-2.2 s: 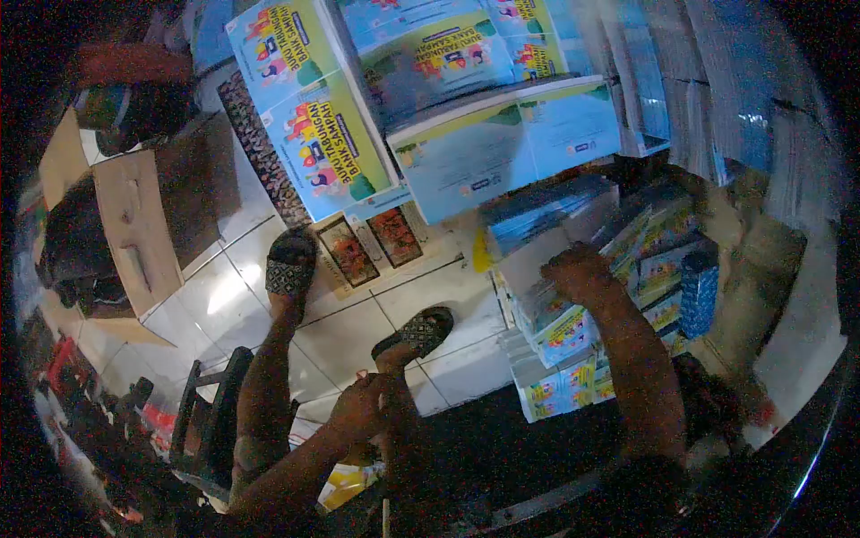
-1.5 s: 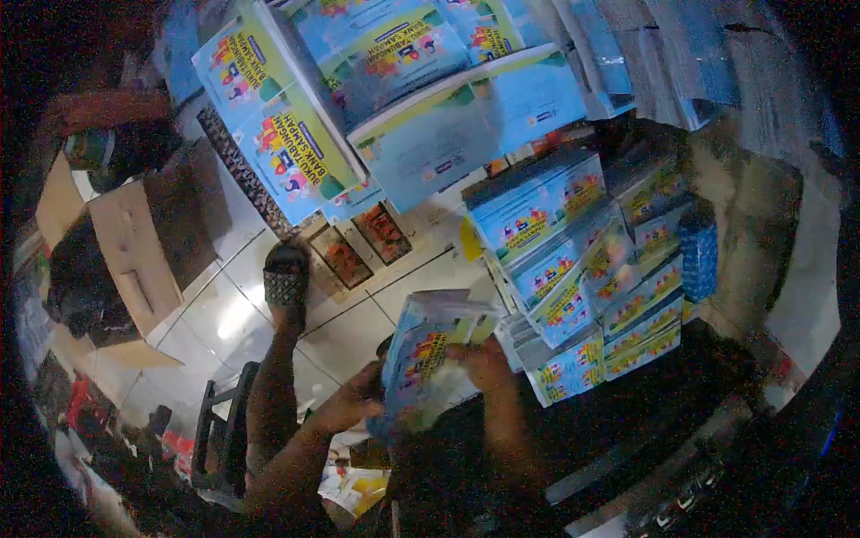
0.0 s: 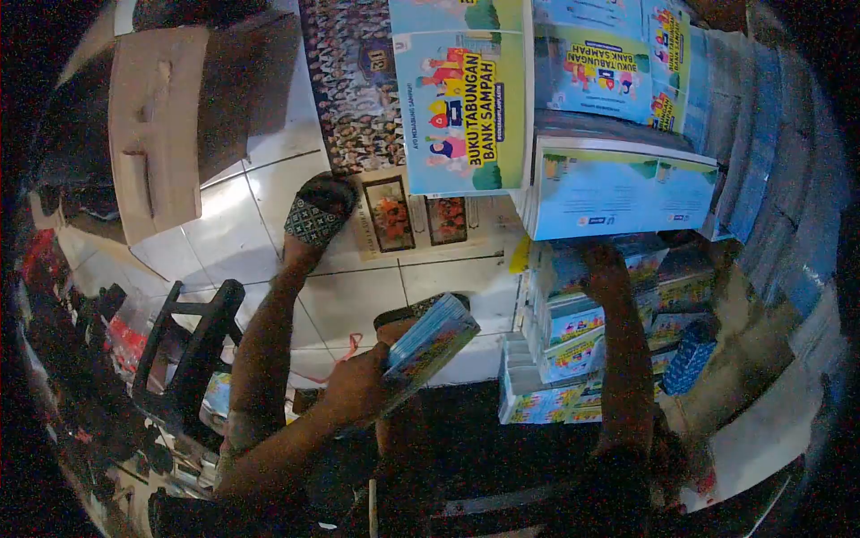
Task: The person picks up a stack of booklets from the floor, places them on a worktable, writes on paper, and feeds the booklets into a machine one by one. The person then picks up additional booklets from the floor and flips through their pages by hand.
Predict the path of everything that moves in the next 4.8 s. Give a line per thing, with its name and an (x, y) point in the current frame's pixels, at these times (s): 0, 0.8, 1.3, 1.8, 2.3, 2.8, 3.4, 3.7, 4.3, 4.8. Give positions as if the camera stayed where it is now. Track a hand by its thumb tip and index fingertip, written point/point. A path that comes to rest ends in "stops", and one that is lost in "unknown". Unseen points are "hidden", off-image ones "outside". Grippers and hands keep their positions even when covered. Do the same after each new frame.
thick stack of blue booklets: (419, 352) (422, 354) (423, 357) (422, 357) (422, 357) (419, 357) (348, 404) outside outside outside
second stack of blue booklets: (591, 262) (596, 268) (596, 266) (597, 265) (600, 268) (597, 266) (467, 434) outside hidden hidden
left hand: (399, 389)/(382, 357) (400, 388)/(385, 355) (405, 389)/(389, 357) (402, 390)/(385, 359) (396, 389)/(382, 362) (388, 388)/(379, 357) (345, 419)/(323, 354) outside outside outside
right hand: (587, 278)/(586, 248) (596, 290)/(591, 257) (597, 289)/(596, 260) (597, 279)/(593, 255) (598, 283)/(598, 259) (618, 272)/(612, 254) (413, 484)/(421, 466) outside outside outside

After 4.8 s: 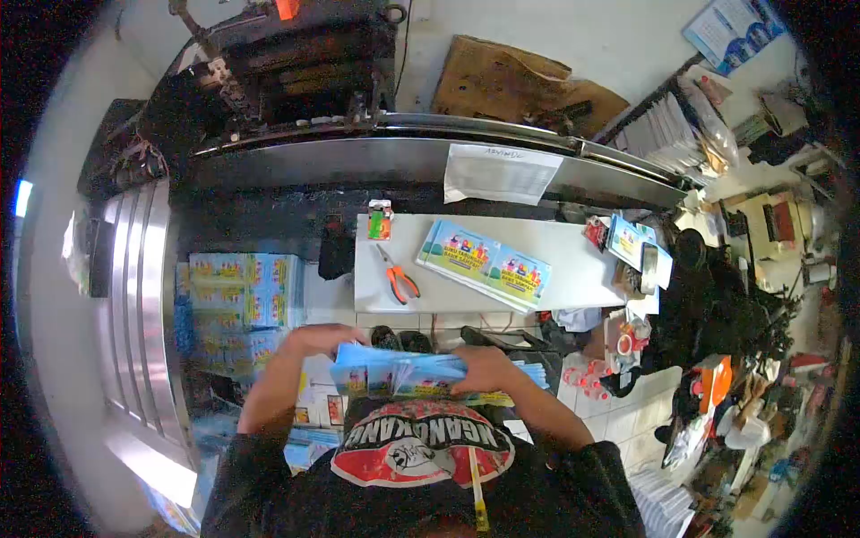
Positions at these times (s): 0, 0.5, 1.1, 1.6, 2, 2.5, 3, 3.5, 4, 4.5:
thick stack of blue booklets: (417, 373) (457, 273) (475, 258) (501, 283) (503, 287) (527, 285) (515, 283) (511, 292) (515, 291) (525, 286)
left hand: (364, 336)/(366, 353) (408, 265)/(402, 238) (437, 297)/(415, 240) (463, 306)/(410, 251) (462, 316)/(422, 265) (478, 298)/(455, 258) (470, 298)/(460, 273) (483, 301)/(463, 260) stops
right hand: (455, 392)/(455, 356) (496, 315)/(515, 283) (515, 289)/(521, 244) (518, 305)/(524, 269) (520, 301)/(530, 264) (581, 318)/(584, 278) (558, 308)/(574, 279) (552, 323)/(561, 303) (556, 317)/(566, 293) (576, 304)/(577, 298)

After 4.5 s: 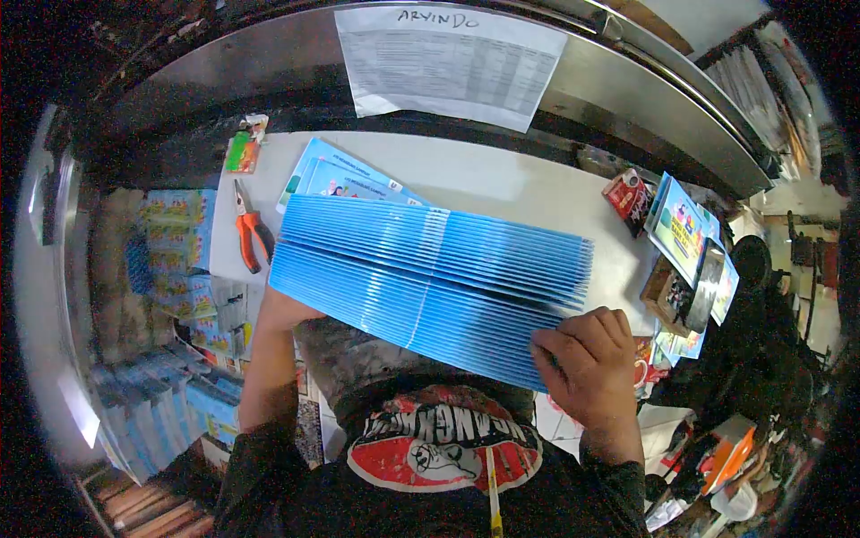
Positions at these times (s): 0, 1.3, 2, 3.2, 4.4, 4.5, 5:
single blue and yellow booklet: hidden hidden (694, 242) (692, 242) (700, 214) stops
black smartphone: (704, 285) (704, 285) hidden (713, 289) (697, 258) (699, 259) (699, 272)
left hand: (354, 301)/(317, 216) (351, 297)/(318, 220) (348, 290)/(314, 221) (345, 286)/(314, 222) (342, 282)/(318, 230) (351, 302)/(315, 223) (338, 288)/(311, 230)
right hand: (542, 351)/(545, 340) (534, 341)/(535, 329) (710, 313)/(706, 305) (658, 283)/(688, 274) (680, 286)/(704, 269) (683, 288)/(707, 270) (675, 443)/(667, 411)

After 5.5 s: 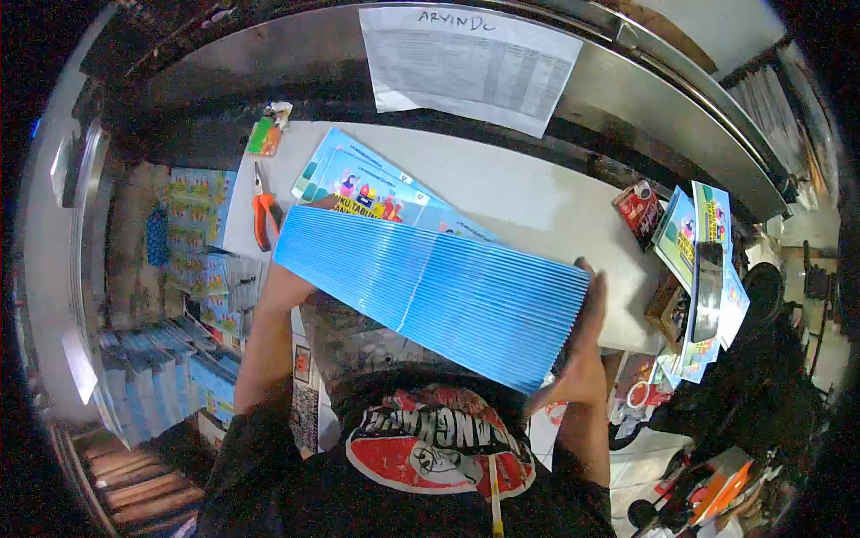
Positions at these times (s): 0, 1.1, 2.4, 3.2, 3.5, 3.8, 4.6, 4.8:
thick stack of blue booklets: (427, 286) (430, 271) (433, 277) (397, 257) (425, 278) (478, 323) (466, 293) (469, 274)
thin stack of blue booklets: (383, 195) (383, 195) (383, 195) (383, 195) (383, 195) (509, 286) (472, 237) hidden
left hand: (340, 242)/(331, 207) (351, 269)/(338, 211) (352, 289)/(327, 201) (330, 198)/(327, 155) (365, 223)/(364, 185) (432, 283)/(420, 217) (372, 324)/(339, 208) (371, 326)/(333, 197)
right hand: (522, 427)/(595, 270) (516, 344)/(547, 320) (527, 347)/(562, 324) (469, 332)/(498, 297) (487, 346)/(512, 317) (533, 381)/(550, 356) (556, 340)/(626, 250) (545, 333)/(625, 246)

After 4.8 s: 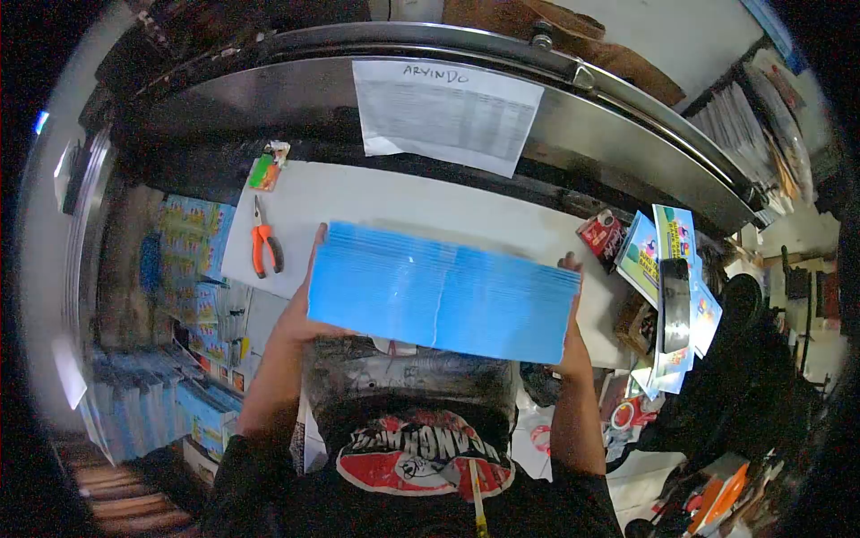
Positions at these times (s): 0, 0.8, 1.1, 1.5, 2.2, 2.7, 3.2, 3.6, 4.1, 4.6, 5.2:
thick stack of blue booklets: (443, 296) (442, 296) (441, 301) (441, 304) (447, 295) (430, 265) (411, 256) (397, 260) stops
left hand: (358, 341)/(326, 229) (367, 332)/(327, 257) (361, 322)/(328, 268) (356, 308)/(337, 275) (358, 298)/(341, 265) (360, 288)/(319, 244) (337, 242)/(309, 233) (331, 389)/(328, 390) (330, 366)/(331, 367) (330, 386)/(330, 383) (253, 329)/(251, 320)
right hand: (514, 348)/(583, 266) (528, 328)/(529, 314) (506, 342)/(524, 320) (509, 343)/(525, 322) (524, 340)/(533, 326) (519, 314)/(533, 298) (489, 275)/(512, 273) (494, 282)/(521, 255) (521, 308)/(542, 275) (489, 282)/(544, 252) (397, 325)/(405, 274)

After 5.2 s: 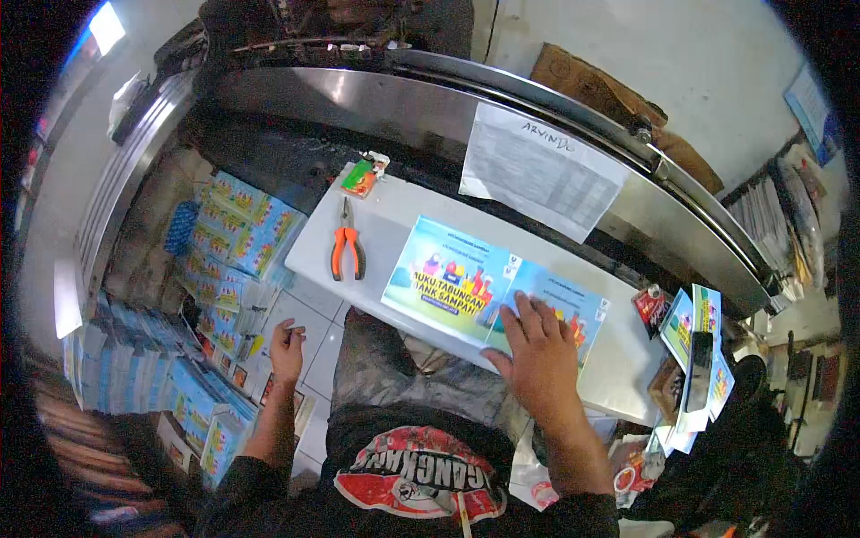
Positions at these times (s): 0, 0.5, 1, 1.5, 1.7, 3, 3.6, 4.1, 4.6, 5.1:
white and yellow pen: (464, 514) (464, 514) (530, 509) (613, 491) (475, 428) (515, 174) (514, 177) (513, 175) (537, 158) (521, 342)
yellow pen cap: hidden hidden hidden hidden (462, 426) hidden (460, 130) (458, 130) (452, 125) (430, 324)
left hand: (297, 330)/(296, 320) (310, 325)/(308, 315) (306, 324)/(306, 319) (360, 355)/(363, 341) (442, 434)/(455, 408) (457, 136)/(461, 125) (475, 150)/(487, 129) (474, 154)/(488, 127) (468, 145)/(482, 118) (434, 335)/(448, 317)
right hand: (490, 353)/(512, 308) (471, 461)/(454, 416) (484, 530)/(455, 518) (609, 513)/(572, 525) (491, 438)/(490, 421) (497, 162)/(495, 155) (500, 165)/(498, 151) (500, 162)/(500, 150) (512, 149)/(517, 136) (473, 355)/(461, 326)

